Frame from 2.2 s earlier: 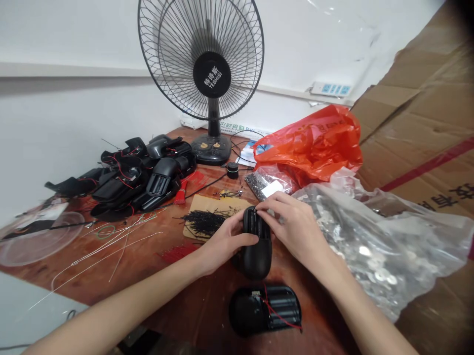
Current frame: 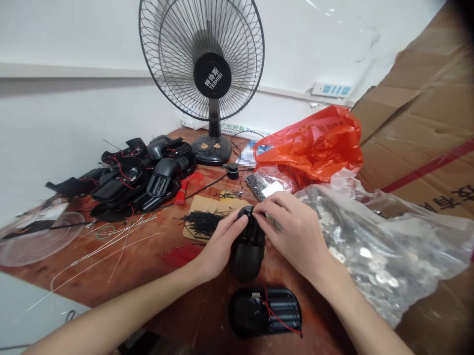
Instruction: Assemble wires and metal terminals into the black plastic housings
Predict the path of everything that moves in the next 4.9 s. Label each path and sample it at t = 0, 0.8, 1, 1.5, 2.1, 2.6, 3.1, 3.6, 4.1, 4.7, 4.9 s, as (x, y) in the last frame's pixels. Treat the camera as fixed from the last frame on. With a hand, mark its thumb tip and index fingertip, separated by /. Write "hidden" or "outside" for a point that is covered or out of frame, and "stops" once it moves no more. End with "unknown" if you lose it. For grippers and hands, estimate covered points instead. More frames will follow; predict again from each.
left hand: (246, 219)/(251, 210) (241, 211)/(248, 216) (240, 210)/(250, 213) (240, 210)/(247, 208) (239, 215)/(247, 211) (240, 216)/(247, 212) (239, 215)/(248, 211) (241, 218)/(248, 213) stops
right hand: (261, 212)/(257, 212) (252, 216)/(256, 204) (260, 206)/(251, 216) (254, 211)/(241, 209) (254, 215)/(257, 230) (253, 216)/(246, 221) (256, 218)/(247, 223) (255, 219)/(240, 213) (255, 218)/(250, 232) (253, 216)/(241, 214) (252, 216)/(243, 216)

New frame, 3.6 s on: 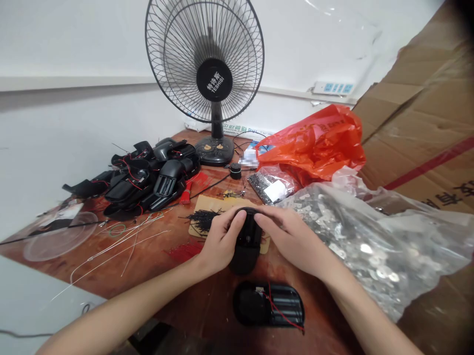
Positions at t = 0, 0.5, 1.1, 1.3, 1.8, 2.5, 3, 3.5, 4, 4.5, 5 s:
black plastic battery housing: (246, 242) (247, 241) (246, 242) (248, 241) (246, 240) (248, 240) (247, 241) (247, 240) (247, 214) (253, 214) (253, 222)
left hand: (244, 215)/(251, 211) (245, 214)/(252, 210) (245, 212)/(251, 209) (245, 213)/(252, 209) (244, 211)/(252, 211) (246, 211)/(252, 214) (245, 211)/(252, 212) (241, 208)/(249, 209) (222, 198)/(231, 195) (254, 234)/(239, 196) (258, 237)/(241, 195)
right hand: (257, 215)/(242, 210) (257, 215)/(252, 228) (255, 213)/(244, 211) (254, 214)/(245, 213) (254, 213)/(246, 217) (255, 213)/(248, 220) (255, 213)/(249, 224) (254, 212)/(247, 213) (256, 229)/(255, 224) (273, 229)/(266, 220) (268, 233)/(258, 208)

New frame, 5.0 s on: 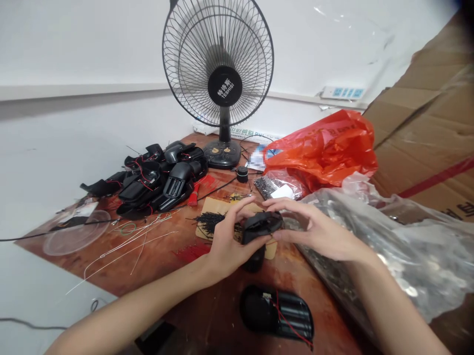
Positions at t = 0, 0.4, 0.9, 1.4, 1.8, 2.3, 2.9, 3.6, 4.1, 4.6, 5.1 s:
black plastic battery housing: (261, 226) (261, 224) (261, 223) (260, 222) (260, 223) (263, 213) (262, 217) (198, 170) (150, 150) (159, 156) hidden
left hand: (266, 241)/(250, 199) (266, 238)/(257, 216) (268, 237)/(261, 212) (265, 237)/(258, 213) (266, 236)/(259, 212) (265, 225)/(258, 205) (256, 216)/(254, 207) (185, 176)/(198, 160) (144, 153)/(143, 147) (159, 159)/(160, 151) (171, 167)/(166, 158)
right hand: (277, 237)/(266, 212) (275, 235)/(268, 214) (275, 235)/(267, 214) (275, 235)/(266, 212) (273, 235)/(263, 216) (273, 224)/(263, 214) (269, 229)/(265, 211) (288, 208)/(286, 187) (285, 213)/(282, 195) (284, 215)/(280, 199) (286, 218)/(283, 207)

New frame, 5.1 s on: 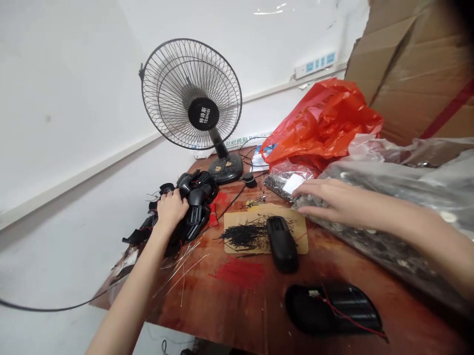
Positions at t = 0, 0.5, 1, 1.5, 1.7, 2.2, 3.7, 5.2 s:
black plastic housing with red wire: (281, 243) (281, 243) (284, 243) (278, 232) (276, 210) (265, 209) (264, 210) (275, 210)
left hand: (185, 198)/(178, 193) (190, 193)/(183, 192) (195, 197)/(193, 187) (275, 217)/(272, 208) (264, 208)/(257, 195) (248, 210)/(242, 205) (262, 227)/(243, 218) (276, 230)/(264, 203)
right hand: (300, 208)/(295, 198) (302, 218)/(295, 207) (278, 255)/(272, 216) (278, 247)/(281, 219) (284, 229)/(280, 203) (280, 216)/(269, 197) (272, 209)/(279, 196) (284, 213)/(274, 171)

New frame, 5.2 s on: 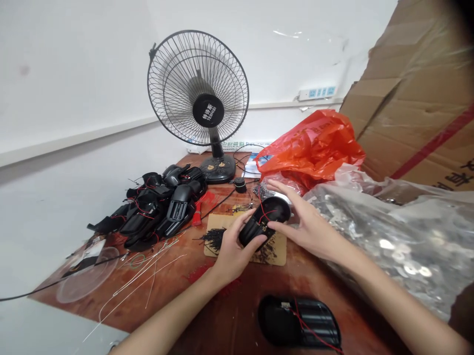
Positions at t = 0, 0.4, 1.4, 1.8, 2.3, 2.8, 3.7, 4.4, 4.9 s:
black plastic housing with red wire: (264, 220) (259, 225) (258, 230) (258, 230) (259, 230) (256, 229) (258, 231) (257, 235) (257, 235)
left hand: (261, 240)/(253, 211) (258, 237)/(258, 219) (252, 236)/(247, 220) (252, 236)/(247, 221) (251, 238)/(247, 219) (249, 234)/(248, 218) (248, 236)/(246, 219) (246, 247)/(243, 219) (247, 245)/(244, 220)
right hand: (273, 224)/(271, 183) (267, 219)/(260, 201) (260, 229)/(254, 208) (261, 234)/(255, 210) (260, 232)/(255, 216) (259, 232)/(255, 212) (260, 235)/(253, 211) (259, 243)/(253, 211) (258, 241)/(252, 210)

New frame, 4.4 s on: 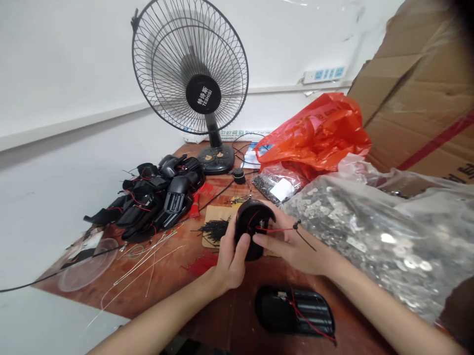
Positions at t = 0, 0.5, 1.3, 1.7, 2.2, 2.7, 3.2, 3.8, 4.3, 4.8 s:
left hand: (243, 240)/(240, 212) (244, 238)/(241, 212) (245, 226)/(242, 207) (246, 227)/(242, 208) (248, 227)/(246, 209) (249, 228)/(246, 210) (243, 228)/(242, 210) (240, 236)/(238, 211) (245, 250)/(241, 218) (245, 249)/(241, 217)
right hand: (256, 238)/(250, 205) (255, 236)/(250, 204) (256, 229)/(252, 210) (256, 228)/(254, 212) (256, 227)/(257, 218) (256, 227)/(254, 215) (256, 235)/(252, 212) (258, 238)/(251, 205) (260, 248)/(243, 217) (263, 250)/(244, 220)

